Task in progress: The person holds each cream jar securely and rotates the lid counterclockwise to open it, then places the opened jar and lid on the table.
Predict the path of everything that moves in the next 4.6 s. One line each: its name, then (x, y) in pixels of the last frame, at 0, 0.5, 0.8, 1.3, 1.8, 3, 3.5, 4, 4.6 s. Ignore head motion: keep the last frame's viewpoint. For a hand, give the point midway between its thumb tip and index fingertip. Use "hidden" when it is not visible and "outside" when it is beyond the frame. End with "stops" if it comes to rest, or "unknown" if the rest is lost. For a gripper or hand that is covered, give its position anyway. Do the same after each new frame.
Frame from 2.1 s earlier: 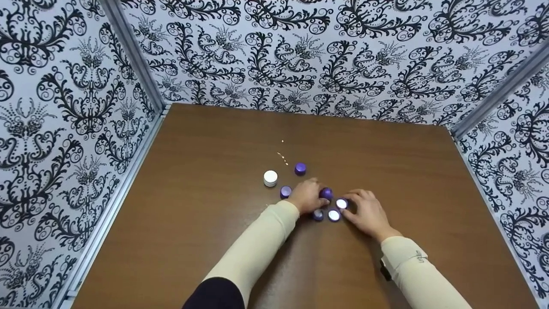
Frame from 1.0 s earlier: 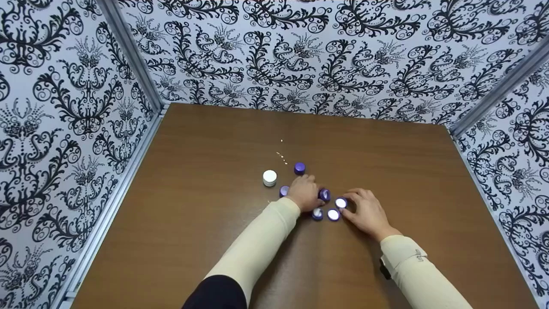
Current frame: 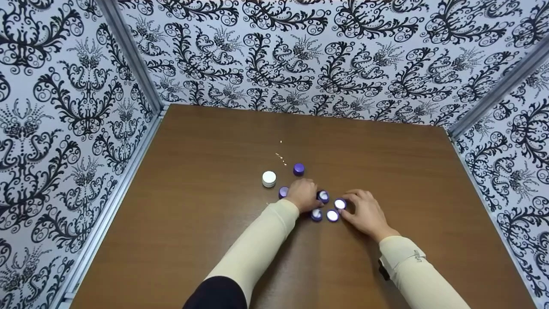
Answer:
purple cream jar with lid: (298, 170) (298, 170) (298, 170) (299, 170) (299, 169) (300, 170) (303, 170) (304, 175) (309, 182)
left hand: (319, 202) (319, 201) (318, 199) (307, 178) (297, 173) (300, 173) (302, 173) (303, 179) (308, 186)
right hand: (342, 207) (343, 207) (343, 207) (343, 207) (343, 207) (343, 206) (344, 207) (341, 202) (328, 191)

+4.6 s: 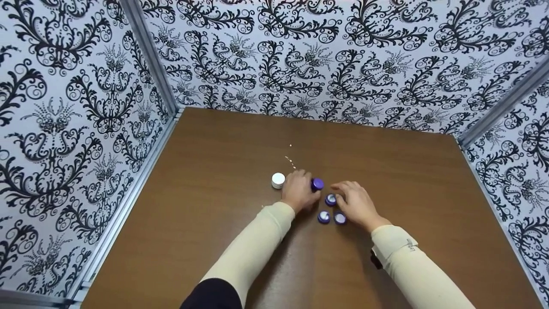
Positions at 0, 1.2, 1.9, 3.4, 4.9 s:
purple cream jar with lid: (317, 185) (323, 191) (325, 192) (328, 195) (326, 196)
left hand: (316, 188) (322, 195) (325, 196) (328, 200) (329, 201)

